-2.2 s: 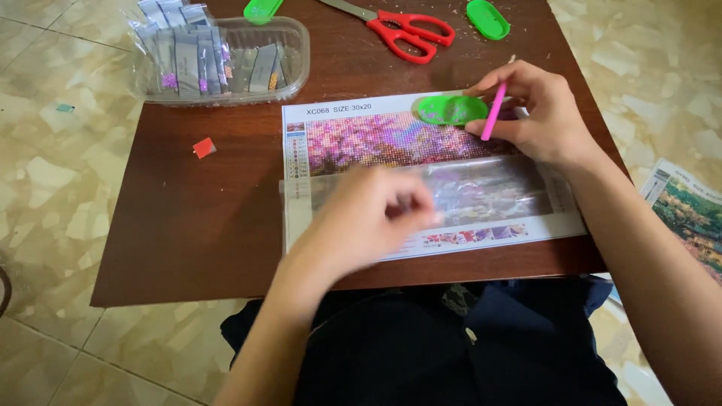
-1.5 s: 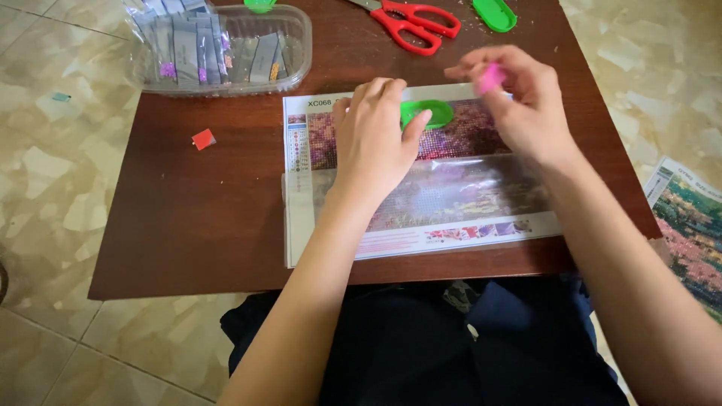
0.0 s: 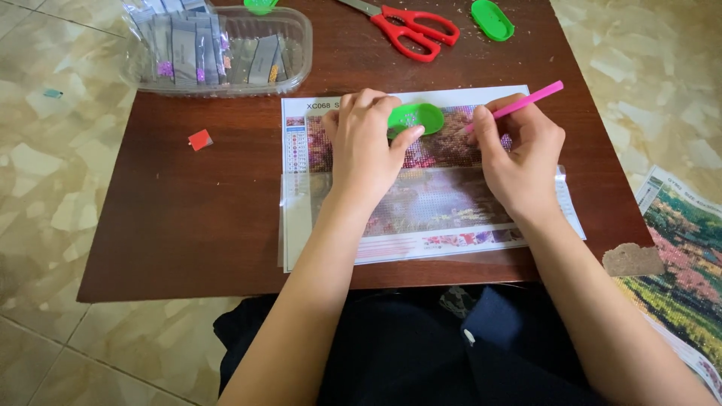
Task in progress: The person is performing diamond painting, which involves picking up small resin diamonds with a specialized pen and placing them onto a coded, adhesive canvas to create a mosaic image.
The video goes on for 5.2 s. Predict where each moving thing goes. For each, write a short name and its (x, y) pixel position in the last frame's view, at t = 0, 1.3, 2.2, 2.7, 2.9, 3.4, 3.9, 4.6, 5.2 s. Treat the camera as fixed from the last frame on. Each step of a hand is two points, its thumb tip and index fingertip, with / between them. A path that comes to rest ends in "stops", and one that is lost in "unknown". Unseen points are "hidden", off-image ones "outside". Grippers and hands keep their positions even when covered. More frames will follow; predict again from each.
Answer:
pink diamond painting pen: (512, 107) (455, 93) (483, 128) (471, 136) (468, 137) (465, 137) (462, 112) (479, 127) (464, 136)
left hand: (415, 134)/(400, 109) (407, 134)/(397, 103) (408, 121)/(389, 107) (389, 103)/(386, 107) (390, 103)/(385, 111) (402, 133)/(386, 91) (402, 146)/(391, 94) (395, 144)/(395, 100) (395, 145)/(390, 101)
right hand: (481, 105)/(476, 116) (426, 97)/(433, 109) (464, 120)/(455, 126) (455, 130)/(448, 136) (448, 129)/(441, 135) (445, 136)/(439, 140) (449, 107)/(443, 111) (461, 119)/(457, 130) (448, 132)/(442, 135)

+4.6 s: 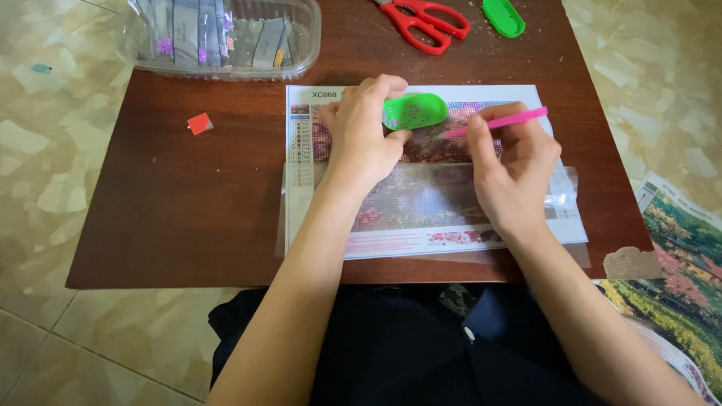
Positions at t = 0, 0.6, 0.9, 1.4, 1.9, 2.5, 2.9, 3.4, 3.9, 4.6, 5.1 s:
pink diamond painting pen: (494, 123) (479, 131) (528, 113) (535, 103) (474, 125) (479, 122) (485, 119) (484, 119) (494, 116) (540, 61) (480, 85)
right hand: (476, 114)/(472, 125) (463, 126)/(457, 130) (509, 98)/(502, 108) (516, 86)/(507, 94) (463, 115)/(456, 125) (465, 113)/(458, 123) (469, 109)/(462, 122) (470, 108)/(463, 119) (484, 103)/(475, 115) (526, 51)/(508, 70) (462, 75)/(461, 90)

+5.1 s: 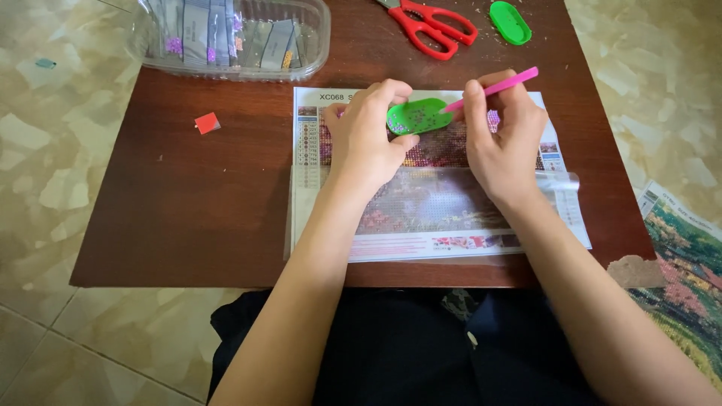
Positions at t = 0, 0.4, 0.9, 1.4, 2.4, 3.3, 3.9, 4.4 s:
pink diamond painting pen: (489, 91) (480, 95) (498, 115) (487, 126) (476, 95) (494, 115) (483, 129) (487, 126)
right hand: (471, 81)/(469, 96) (464, 88)/(462, 104) (480, 107)/(468, 118) (476, 115)/(465, 131) (460, 86)/(460, 105) (482, 104)/(466, 119) (471, 116)/(458, 128) (470, 115)/(460, 131)

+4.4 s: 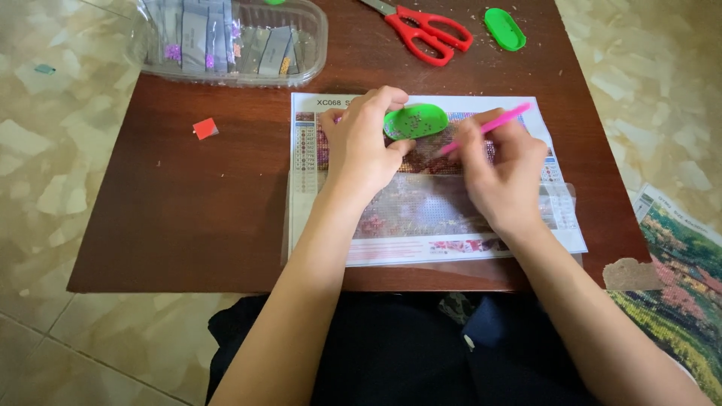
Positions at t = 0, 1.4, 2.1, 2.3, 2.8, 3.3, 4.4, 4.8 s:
green plastic tray with diamonds: (415, 122) (464, 140) (492, 174) stops
pink diamond painting pen: (483, 130) (597, 167) (566, 155) (560, 155) (586, 132) (557, 142) (581, 136) (567, 139)
left hand: (409, 150)/(405, 105) (462, 170)/(456, 122) (484, 203)/(482, 165) (484, 204)/(481, 166) (486, 202)/(480, 168) (483, 203)/(480, 169) stops
right hand: (466, 119)/(457, 135) (576, 138)/(563, 137) (551, 144)/(542, 159) (544, 145)/(539, 160) (575, 115)/(559, 137) (541, 131)/(534, 146) (567, 123)/(554, 137) (551, 126)/(543, 143)

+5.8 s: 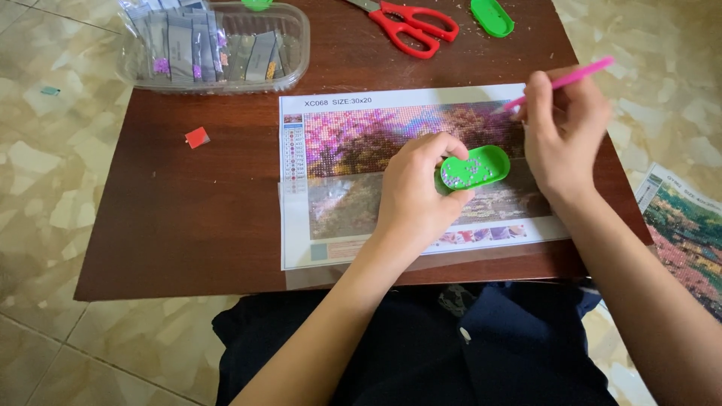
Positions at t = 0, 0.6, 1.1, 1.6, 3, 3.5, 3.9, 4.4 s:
pink diamond painting pen: (553, 86) (529, 82) (555, 94) (547, 145) (525, 89) (507, 89) (563, 123) (534, 144)
right hand: (536, 75)/(526, 89) (515, 73)/(513, 92) (539, 82)/(527, 106) (527, 138)/(521, 155) (504, 82)/(501, 98) (488, 88)/(490, 101) (549, 108)/(532, 127) (515, 136)/(510, 149)

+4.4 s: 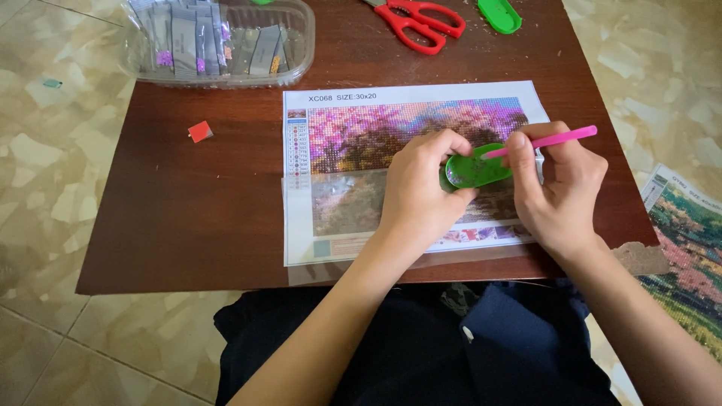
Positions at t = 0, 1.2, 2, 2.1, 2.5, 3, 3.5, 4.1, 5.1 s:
pink diamond painting pen: (538, 143) (571, 98) (531, 100) (529, 98) (567, 118) (549, 139) (548, 138) (558, 102) (555, 98)
right hand: (518, 134)/(513, 147) (552, 86)/(539, 98) (512, 93)/(514, 110) (509, 91)/(513, 113) (551, 104)/(540, 120) (533, 129)/(527, 143) (528, 128)/(526, 143) (542, 90)/(532, 109) (537, 90)/(525, 113)

